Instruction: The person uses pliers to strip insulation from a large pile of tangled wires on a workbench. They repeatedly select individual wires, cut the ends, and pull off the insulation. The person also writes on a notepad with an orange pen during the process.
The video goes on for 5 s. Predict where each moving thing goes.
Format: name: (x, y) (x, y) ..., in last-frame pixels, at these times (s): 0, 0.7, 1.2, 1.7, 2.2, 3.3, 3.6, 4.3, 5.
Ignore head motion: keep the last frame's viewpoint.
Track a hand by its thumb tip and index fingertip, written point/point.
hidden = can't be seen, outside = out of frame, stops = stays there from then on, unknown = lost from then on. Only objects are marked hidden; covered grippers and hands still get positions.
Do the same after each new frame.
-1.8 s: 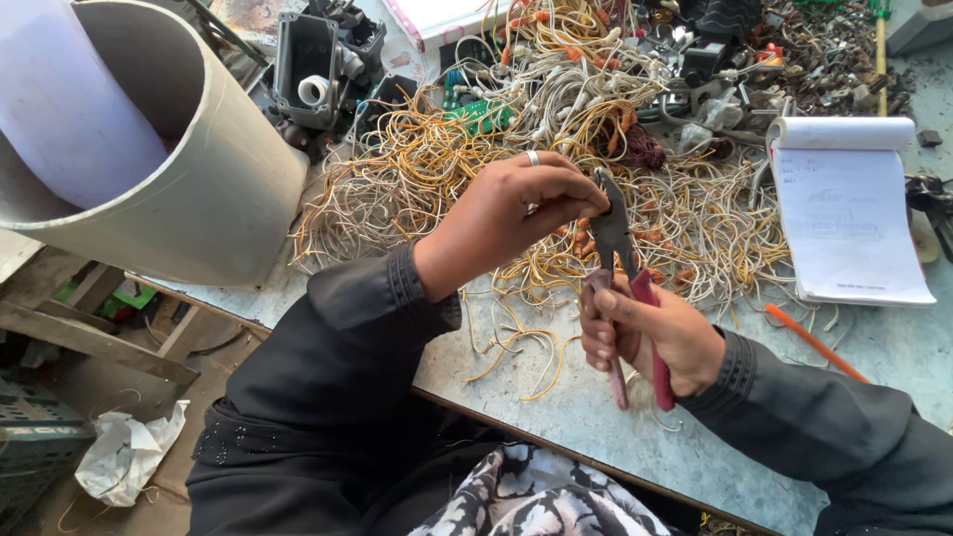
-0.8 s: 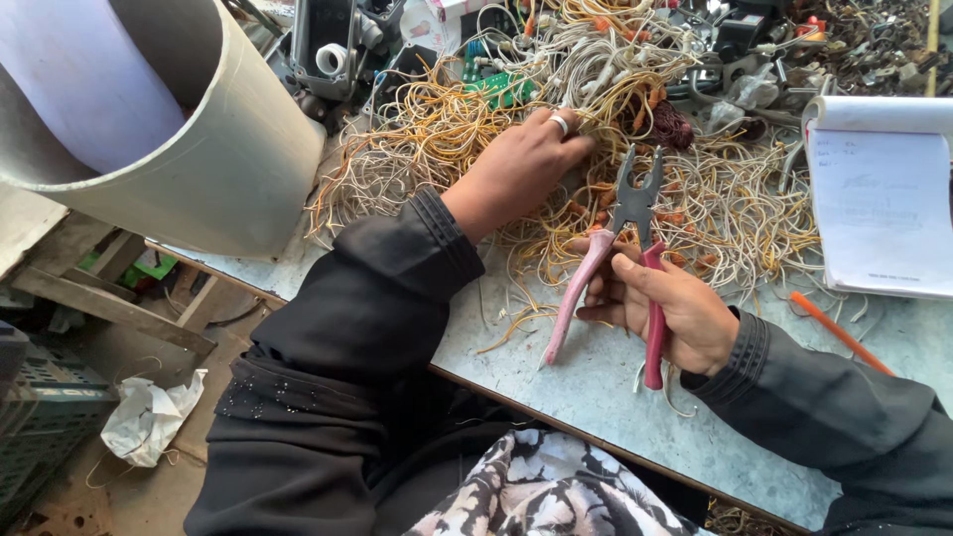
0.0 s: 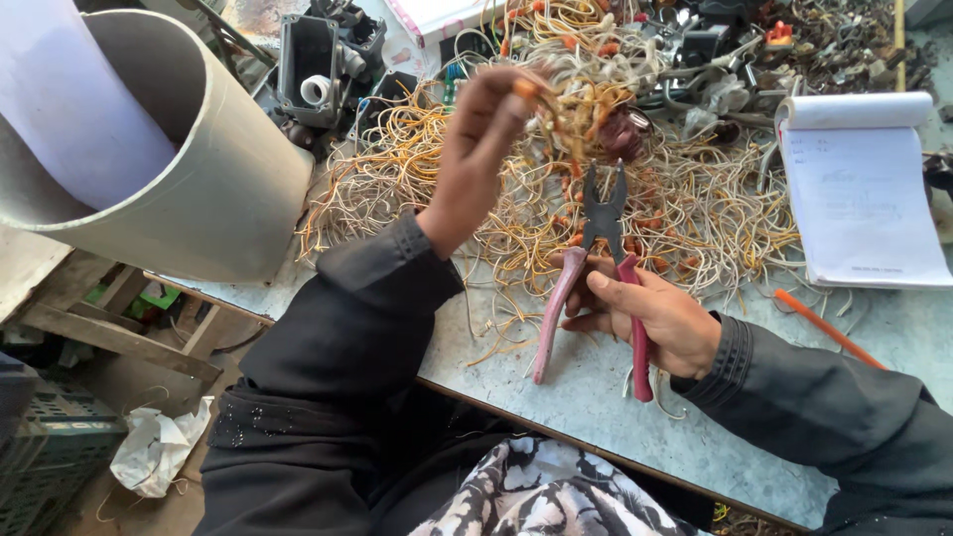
pliers with pink and red handles: (602, 238) (595, 245) (590, 246) (592, 250) (599, 244) (604, 237) (607, 238) (621, 240) (657, 210)
bunch of yellow wires with orange connectors: (573, 116) (598, 133) (598, 139) (594, 147) (596, 154) (582, 158) (584, 161) (582, 177) (602, 216)
left hand: (516, 106)/(528, 89) (563, 141)/(585, 112) (574, 170)/(586, 152) (584, 201)/(590, 186) (583, 209)/(598, 200) (590, 197)/(586, 176) (585, 205)/(581, 186) (571, 196)/(579, 183) (611, 237)/(618, 224)
right hand: (597, 274)/(562, 260) (595, 279)/(561, 270) (590, 284)/(563, 279) (592, 287)/(566, 285) (598, 282)/(564, 275) (597, 279)/(572, 259) (599, 277)/(574, 249) (608, 272)/(587, 279) (611, 260)/(602, 232)

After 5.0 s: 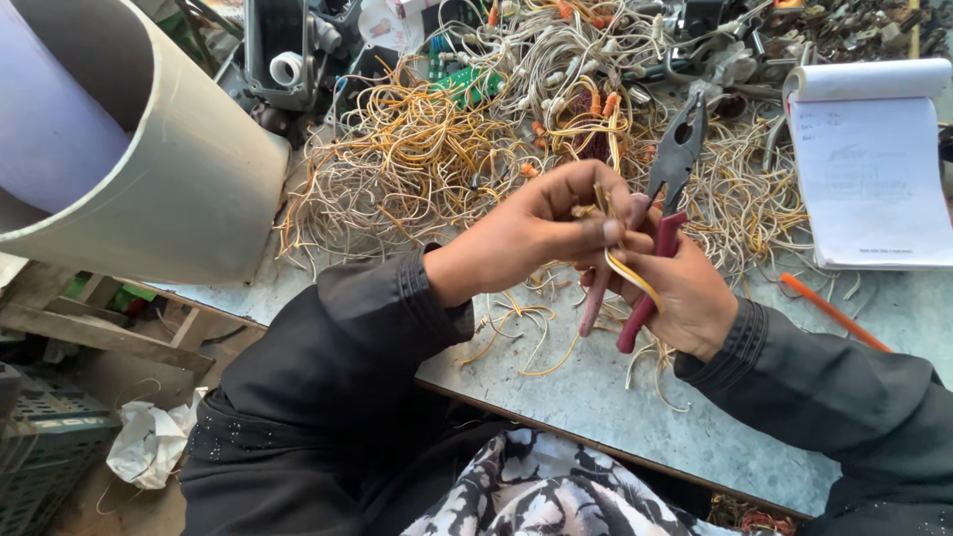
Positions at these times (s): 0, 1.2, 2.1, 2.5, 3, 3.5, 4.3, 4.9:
pliers with pink and red handles: (664, 191) (682, 179) (599, 224) (599, 227) (597, 227) (596, 229) (597, 232) (605, 236)
bunch of yellow wires with orange connectors: (610, 208) (606, 215) (593, 157) (593, 167) stops
left hand: (616, 225)/(624, 211) (591, 219)/(605, 199) (583, 175)/(584, 167) (584, 187)/(590, 178) (584, 197)/(600, 177) stops
right hand: (614, 246)/(604, 215) (626, 234)/(622, 209) (591, 269)/(567, 243) (593, 275)/(568, 240) (589, 276)/(566, 244) (588, 279)/(564, 248) (594, 277)/(568, 247) (604, 255)/(561, 257)

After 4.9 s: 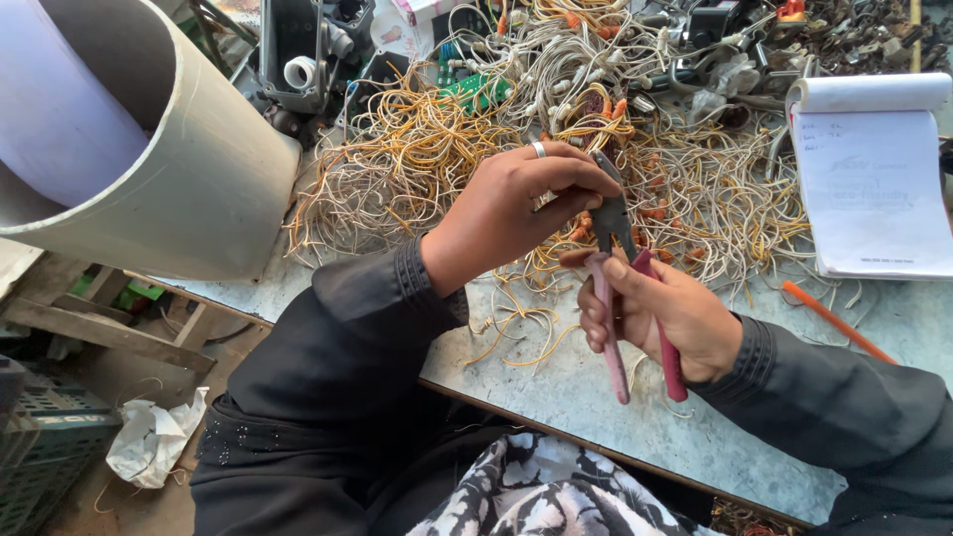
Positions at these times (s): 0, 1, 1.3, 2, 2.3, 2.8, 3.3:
pliers with pink and red handles: (614, 243) (651, 217) (679, 206) (688, 199) (679, 203) (662, 208) (663, 208)
bunch of yellow wires with orange connectors: (602, 179) (594, 168) (611, 208) (602, 197) (598, 197) (600, 200) (597, 212)
left hand: (596, 200)/(612, 184) (563, 174)/(591, 135) (582, 221)/(620, 207) (567, 255)/(608, 254) (565, 257)/(599, 261) (571, 270)/(595, 277) (593, 257)/(592, 225)
right hand: (612, 262)/(568, 263) (615, 257)/(595, 239) (635, 235)/(630, 219) (647, 224)/(632, 206) (631, 234)/(620, 217) (621, 247)/(605, 224) (620, 247)/(605, 222)

